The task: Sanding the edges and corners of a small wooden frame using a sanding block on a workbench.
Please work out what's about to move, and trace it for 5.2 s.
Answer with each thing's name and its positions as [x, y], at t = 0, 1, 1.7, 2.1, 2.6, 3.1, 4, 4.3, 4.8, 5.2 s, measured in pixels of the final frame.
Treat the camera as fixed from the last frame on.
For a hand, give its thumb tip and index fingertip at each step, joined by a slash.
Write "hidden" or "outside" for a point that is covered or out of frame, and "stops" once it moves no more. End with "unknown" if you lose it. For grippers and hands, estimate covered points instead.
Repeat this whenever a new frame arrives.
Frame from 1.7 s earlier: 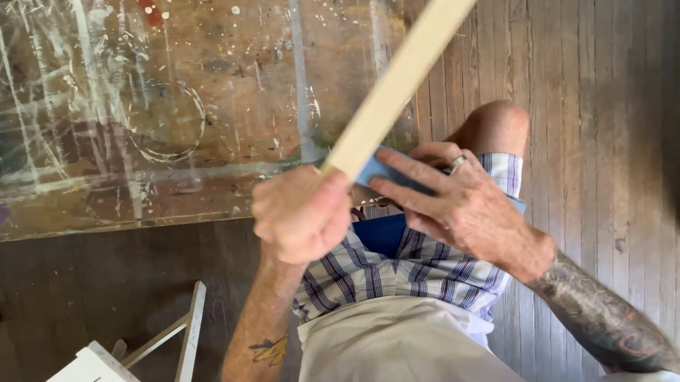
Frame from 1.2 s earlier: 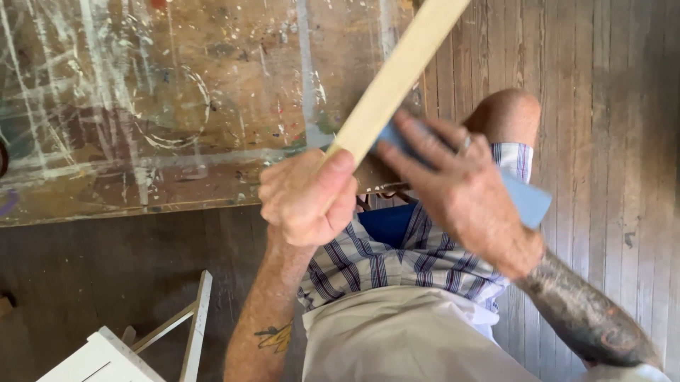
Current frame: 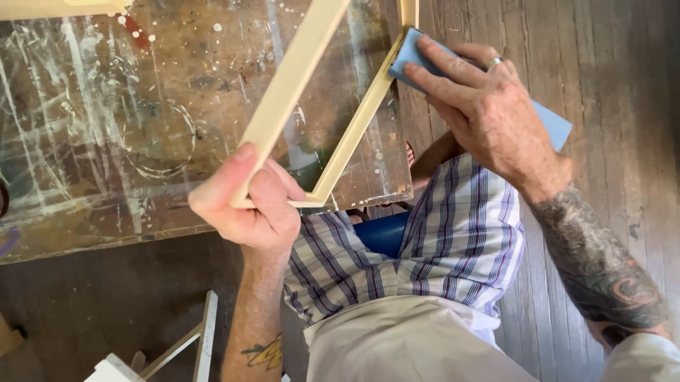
small light wooden frame: [331, 80] [320, 62] [316, 54] [312, 63] [314, 62] [310, 62] [303, 55] [290, 71] [314, 94] [337, 116]
long blue sanding block: [480, 91] [471, 87] [473, 74] [494, 85] [460, 106] [470, 110] [436, 124] [498, 114] [440, 173] [439, 184]
left hand: [249, 164]/[245, 161] [211, 136]/[211, 127] [206, 134]/[207, 122] [208, 135]/[210, 122] [210, 135]/[208, 125] [207, 135]/[206, 123] [203, 129]/[201, 110] [155, 113]/[163, 104] unknown
right hand: [429, 94]/[408, 66] [426, 108]/[407, 74] [429, 95]/[409, 61] [441, 103]/[422, 67] [426, 110]/[385, 91] [439, 109]/[389, 92] [441, 85]/[360, 93] [447, 123]/[428, 77] [394, 195]/[364, 158] [391, 194]/[362, 161]

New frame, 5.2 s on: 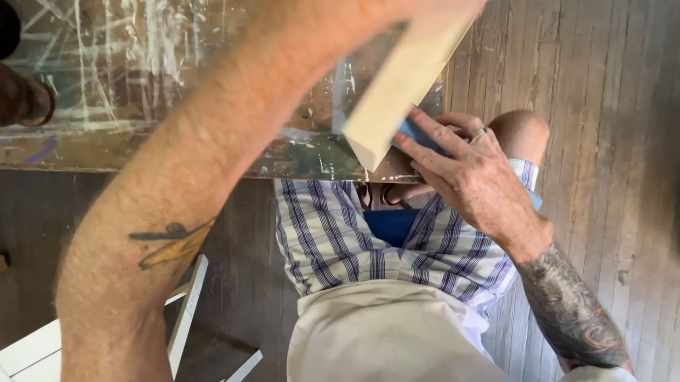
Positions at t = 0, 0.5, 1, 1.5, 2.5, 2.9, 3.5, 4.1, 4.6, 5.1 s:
small light wooden frame: [402, 68] [434, 96] [321, 43] [318, 50] [317, 48] [320, 44] [326, 40] [327, 33] [332, 25] [336, 27]
long blue sanding block: [465, 167] [467, 176] [453, 160] [442, 179] [436, 185] [468, 145] [493, 138] [486, 143] [484, 118] [490, 118]
right hand: [416, 170]/[398, 131] [421, 170]/[419, 160] [410, 170]/[386, 129] [391, 181]/[381, 141] [389, 187]/[382, 142] [415, 153]/[399, 118] [436, 144]/[419, 113] [438, 148]/[419, 113] [437, 129]/[421, 91] [451, 133]/[426, 96]

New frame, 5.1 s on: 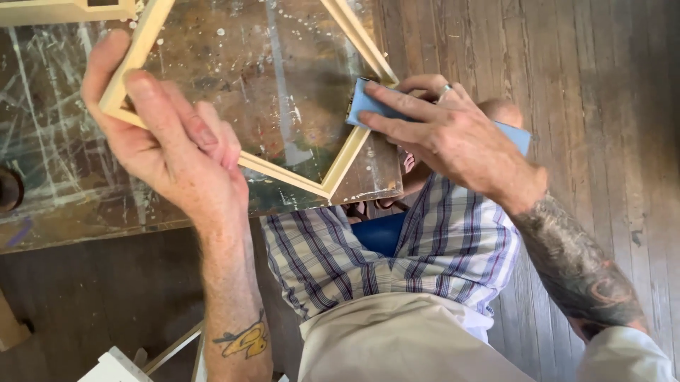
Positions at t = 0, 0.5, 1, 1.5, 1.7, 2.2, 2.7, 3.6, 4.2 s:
small light wooden frame: [255, 76] [288, 117] [310, 125] [310, 125] [310, 125] [314, 121] [312, 118] [310, 122] [325, 115]
long blue sanding block: [439, 125] [499, 178] [481, 177] [466, 178] [446, 163] [420, 114] [415, 57] [423, 158] [459, 118]
left hand: [137, 94]/[123, 49] [195, 145]/[183, 146] [315, 129]/[290, 88] [351, 139]/[350, 80] [390, 151]/[374, 61] [401, 93]/[369, 30] [403, 93]/[370, 32] [360, 87]/[368, 34] [293, 73]/[270, 28]
right hand: [406, 145]/[370, 115] [519, 140]/[497, 124] [502, 144]/[464, 140] [486, 149]/[476, 125] [463, 141]/[462, 113] [419, 102]/[429, 60] [410, 41]/[424, 0] [420, 174]/[423, 129] [467, 112]/[477, 72]

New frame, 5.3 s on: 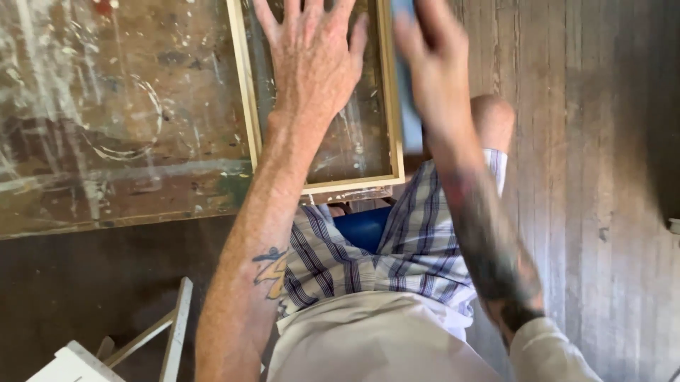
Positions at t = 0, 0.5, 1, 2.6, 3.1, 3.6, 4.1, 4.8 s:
small light wooden frame: [317, 74] [316, 80] [318, 79] hidden hidden [298, 101] [299, 127] [297, 118]
long blue sanding block: [406, 58] [400, 37] hidden [405, 36] [404, 68] [511, 268] [427, 140] [414, 128]
left hand: [366, 18]/outside [355, 24]/outside [351, 25]/outside unknown
right hand: [401, 28]/[409, 20] [392, 18]/outside unknown

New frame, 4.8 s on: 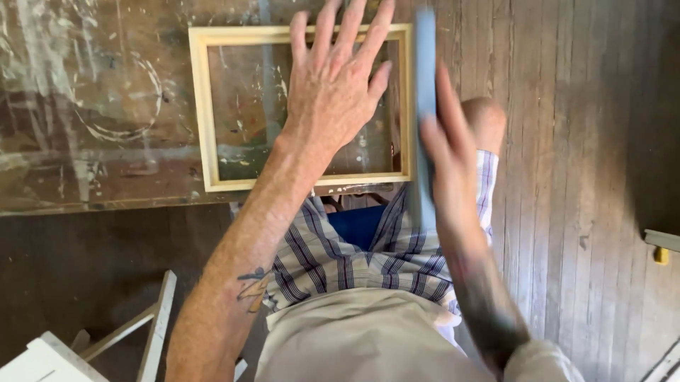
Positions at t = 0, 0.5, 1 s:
long blue sanding block: [424, 120] [420, 105] [459, 9]
left hand: [389, 61]/outside [385, 66]/[385, 2] [352, 47]/[373, 11]
right hand: [425, 118]/[445, 71] [418, 120]/[433, 67] outside

